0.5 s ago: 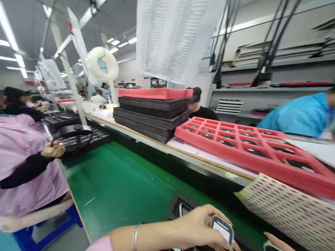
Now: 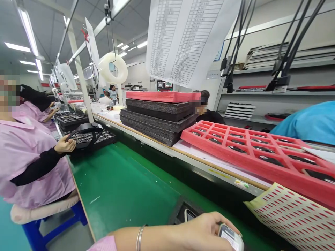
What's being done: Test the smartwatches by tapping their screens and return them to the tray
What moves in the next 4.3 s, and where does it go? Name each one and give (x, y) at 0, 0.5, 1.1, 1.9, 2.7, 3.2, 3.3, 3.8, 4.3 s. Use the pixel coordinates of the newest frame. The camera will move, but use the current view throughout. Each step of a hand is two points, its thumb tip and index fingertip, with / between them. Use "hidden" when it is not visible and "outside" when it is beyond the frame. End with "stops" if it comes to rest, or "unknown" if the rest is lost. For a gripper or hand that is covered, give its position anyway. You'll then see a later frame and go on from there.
silver smartwatch: (231, 238) (231, 250) outside outside stops
left hand: outside/(236, 230) outside/(242, 244) outside/(244, 249) outside/(241, 250) outside stops

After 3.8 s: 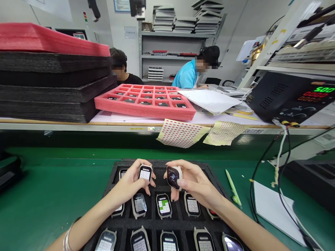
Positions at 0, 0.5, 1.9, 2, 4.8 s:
left hand: (151, 179)/(151, 166) (152, 179)/(152, 166) (148, 172)/(151, 163) (149, 172)/(151, 163) unknown
right hand: (178, 180)/(167, 164) (178, 179)/(167, 164) (170, 174)/(162, 161) (170, 173)/(162, 161) unknown

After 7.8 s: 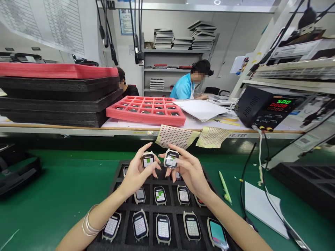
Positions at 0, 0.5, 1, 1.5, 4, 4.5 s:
silver smartwatch: (148, 160) (148, 159) (146, 161) (146, 162) (145, 170) (145, 170)
silver smartwatch: (171, 159) (169, 158) (164, 160) (162, 164) (161, 173) (161, 173)
silver smartwatch: (126, 171) (126, 171) (126, 171) (126, 171) (130, 169) (147, 155)
purple smartwatch: (176, 175) hidden hidden hidden (179, 173) (172, 154)
left hand: (156, 161)/(152, 142) (157, 164)/(148, 139) (154, 165)/(149, 142) (155, 170)/(147, 142) (130, 173)/(130, 169) (149, 163)/(152, 154)
right hand: (174, 159)/(168, 143) (168, 166)/(167, 143) (161, 169)/(160, 151) (160, 173)/(159, 154) (179, 181)/(175, 172) (172, 159)/(167, 148)

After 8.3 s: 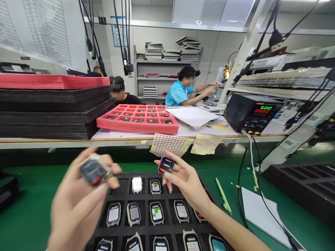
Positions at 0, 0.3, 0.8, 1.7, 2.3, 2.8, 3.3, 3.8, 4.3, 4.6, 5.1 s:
silver smartwatch: (95, 171) (137, 171) (137, 176) (135, 177) (134, 176) (127, 178) (127, 178) (122, 188) stops
purple smartwatch: (166, 165) (166, 171) (165, 176) (161, 181) (158, 181) (163, 175) (163, 183) (167, 184) stops
silver smartwatch: hidden hidden hidden hidden hidden hidden hidden (189, 186) (188, 179) (188, 174) (162, 177)
left hand: (119, 173)/(109, 148) (148, 176)/(143, 155) (143, 173)/(144, 158) (143, 174)/(141, 157) (144, 182)/(136, 155) (137, 174)/(135, 157) (138, 184)/(131, 158) (125, 194)/(128, 181) (117, 204)/(117, 195) (111, 217)/(114, 210) (110, 215)/(113, 206)
right hand: (167, 173)/(166, 151) (167, 174)/(164, 156) (167, 182)/(164, 159) (167, 187)/(161, 167) (161, 191)/(158, 165) (166, 182)/(162, 166) (168, 188)/(161, 174) (192, 188)/(186, 181) unknown

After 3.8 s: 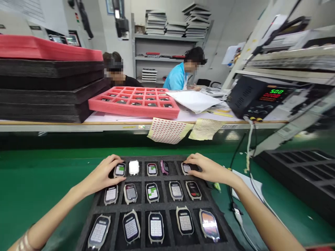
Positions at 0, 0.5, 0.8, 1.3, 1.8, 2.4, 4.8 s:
silver smartwatch: (186, 168) (186, 162) (186, 158) (160, 160) (160, 159) (163, 161) hidden
silver smartwatch: (111, 194) (111, 194) (111, 194) (108, 191) (113, 170) (135, 165) hidden
left hand: (123, 175)/(126, 163) (115, 184)/(115, 176) (110, 195)/(113, 189) (109, 194)/(112, 185) (115, 171)/(122, 161) (142, 174)/(142, 156) unknown

